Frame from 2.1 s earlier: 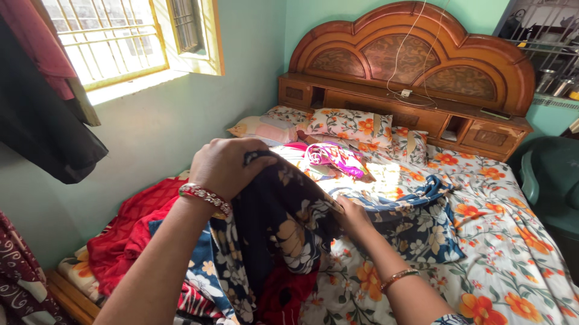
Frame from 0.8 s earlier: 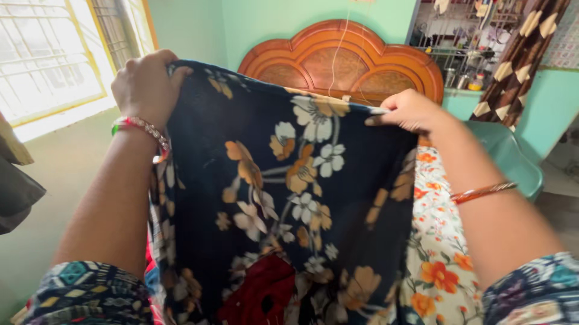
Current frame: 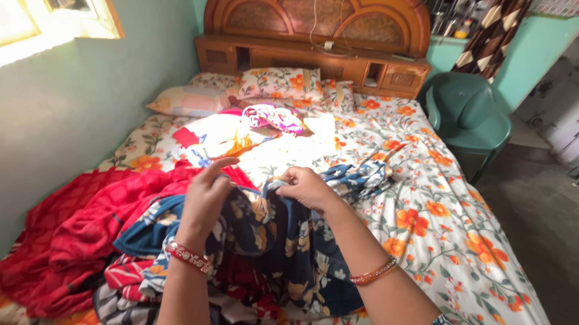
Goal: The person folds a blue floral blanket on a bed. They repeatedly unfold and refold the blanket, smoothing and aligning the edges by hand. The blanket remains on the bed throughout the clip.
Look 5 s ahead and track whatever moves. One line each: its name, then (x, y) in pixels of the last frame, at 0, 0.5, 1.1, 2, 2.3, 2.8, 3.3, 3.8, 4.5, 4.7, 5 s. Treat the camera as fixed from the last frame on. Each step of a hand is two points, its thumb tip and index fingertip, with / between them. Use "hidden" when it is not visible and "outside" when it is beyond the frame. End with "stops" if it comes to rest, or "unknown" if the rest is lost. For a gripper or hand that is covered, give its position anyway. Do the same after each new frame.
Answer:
blue floral blanket: (267, 235) (265, 236) (268, 235) (268, 238) (258, 239) (250, 243) (257, 244) (263, 240) (262, 245) stops
left hand: (228, 182)/(234, 162) (254, 221)/(244, 197) (194, 197)/(185, 197) (207, 206)/(196, 201) (191, 211)/(174, 210) (178, 211)/(164, 207) (170, 196)/(156, 200) (155, 192)/(146, 195) (229, 206)/(231, 191) (200, 203)/(202, 188) (160, 205)/(163, 189)
right hand: (278, 190)/(279, 184) (269, 194)/(267, 185) (328, 163)/(334, 157) (288, 239)/(287, 231) (287, 200)/(281, 188) (265, 209)/(260, 201) (284, 200)/(282, 196) (317, 216)/(317, 216) (249, 214)/(249, 202) (266, 242)/(264, 229) (289, 246)/(283, 243)

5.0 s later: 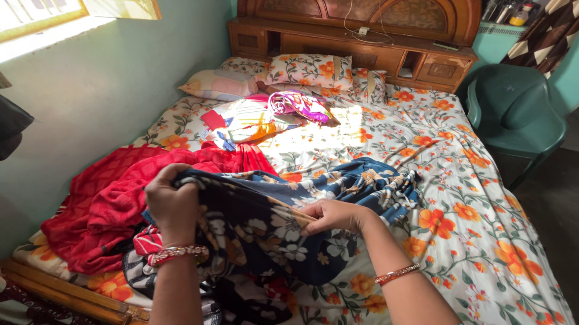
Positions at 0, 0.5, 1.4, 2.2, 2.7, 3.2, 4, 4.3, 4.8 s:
blue floral blanket: (276, 226) (278, 225) (285, 224) (290, 204) (297, 225) (331, 107) (279, 197) (276, 198) (275, 193)
left hand: (187, 181)/(190, 167) (166, 189)/(166, 176) (281, 193)/(270, 178) (207, 164)/(198, 159) (233, 160)/(228, 156) (280, 67)/(282, 42) (297, 245)/(297, 225) (328, 230)/(326, 212) (276, 207)/(277, 197)
right hand: (304, 232)/(298, 229) (351, 219)/(346, 213) (295, 209)/(292, 193) (373, 168)/(371, 156) (374, 195)/(368, 189) (477, 100)/(480, 76) (338, 228)/(336, 216) (335, 221)/(331, 209) (339, 225)/(337, 219)

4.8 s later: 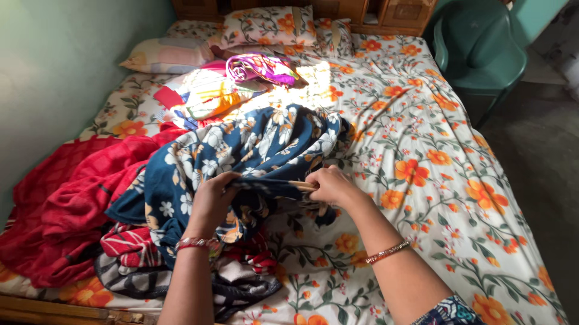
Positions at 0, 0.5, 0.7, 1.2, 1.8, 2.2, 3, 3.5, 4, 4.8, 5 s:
blue floral blanket: (235, 172) (221, 175) (221, 172) (222, 177) (225, 178) (225, 177) (227, 178) (228, 179) (229, 180) (223, 182) (220, 181)
left hand: (238, 187)/(238, 175) (270, 201)/(265, 181) (248, 188)/(242, 180) (264, 190)/(265, 189) (277, 191)/(275, 189) (268, 191)/(262, 184) (294, 194)/(297, 190) (270, 187)/(281, 182) (266, 175)/(277, 177) (257, 156)/(260, 154) (210, 138)/(218, 139)
right hand: (310, 194)/(308, 188) (281, 198)/(281, 191) (288, 196)/(287, 186) (275, 200)/(269, 188) (299, 201)/(285, 203) (289, 194)/(290, 193) (302, 156)/(298, 142) (291, 182)/(293, 179) (298, 194)/(292, 183) (277, 189)/(273, 174) (287, 184)/(290, 175)

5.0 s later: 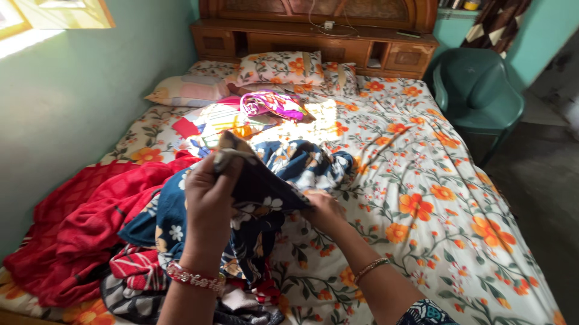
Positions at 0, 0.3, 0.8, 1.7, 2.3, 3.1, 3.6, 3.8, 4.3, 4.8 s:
blue floral blanket: (240, 203) (238, 207) (247, 200) (244, 198) (257, 180) (262, 181) (249, 194) (246, 195) (237, 204) (246, 223)
left hand: (239, 163)/(245, 164) (247, 166)/(250, 162) (264, 152)/(268, 148) (257, 147)/(260, 139) (266, 125)/(271, 118) (260, 120)/(264, 114) (227, 143)/(235, 133) (215, 148)/(223, 138) (169, 145)/(174, 153) (189, 173)/(192, 164)
right hand: (299, 210)/(302, 202) (293, 193)/(292, 186) (290, 201)/(292, 184) (288, 211)/(287, 196) (286, 188)/(296, 170) (299, 200)/(295, 188) (301, 195)/(301, 185) (288, 196)/(289, 185) (310, 189)/(312, 185) (277, 199)/(272, 204)

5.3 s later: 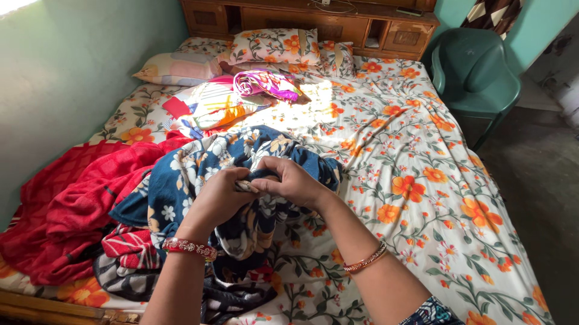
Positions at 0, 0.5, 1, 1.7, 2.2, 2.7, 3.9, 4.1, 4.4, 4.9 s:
blue floral blanket: (231, 194) (239, 194) (232, 170) (229, 187) (230, 188) (223, 183) (219, 186) (215, 186) (216, 185) (218, 183)
left hand: (258, 195)/(253, 181) (225, 163)/(224, 161) (139, 116)/(132, 120) (259, 202)/(257, 164) (234, 171)/(226, 161) (218, 181)/(208, 154) (262, 201)/(257, 170) (266, 206)/(257, 174) (262, 198)/(254, 186) (259, 194)/(260, 176)
right hand: (256, 185)/(258, 183) (280, 230)/(286, 210) (347, 122)/(349, 120) (274, 202)/(276, 198) (285, 204)/(290, 195) (286, 202)/(289, 196) (264, 189)/(259, 182) (279, 184)/(265, 178) (276, 196)/(276, 192) (282, 174)/(276, 169)

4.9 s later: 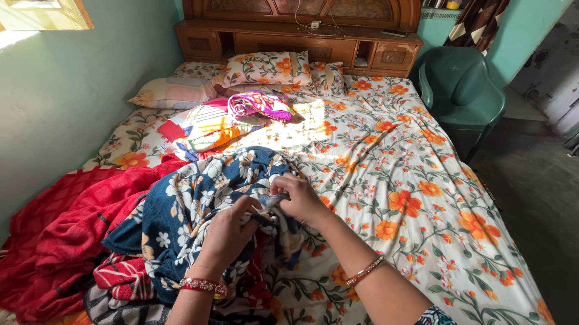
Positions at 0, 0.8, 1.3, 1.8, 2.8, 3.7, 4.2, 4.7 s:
blue floral blanket: (213, 212) (211, 215) (212, 215) (215, 214) (236, 206) (237, 202) (249, 208) (243, 216)
left hand: (255, 223)/(255, 204) (253, 222)/(250, 189) (256, 212)/(252, 201) (256, 189)/(247, 187) (193, 178)/(183, 176) (247, 217)/(240, 206) (247, 209)/(245, 187) (213, 184)/(218, 178)
right hand: (278, 200)/(271, 195) (272, 182)/(276, 184) (272, 212)/(273, 207) (255, 213)/(264, 204) (359, 160)/(358, 159) (372, 108)/(384, 108) (385, 125)/(387, 116) (359, 138)/(367, 129)

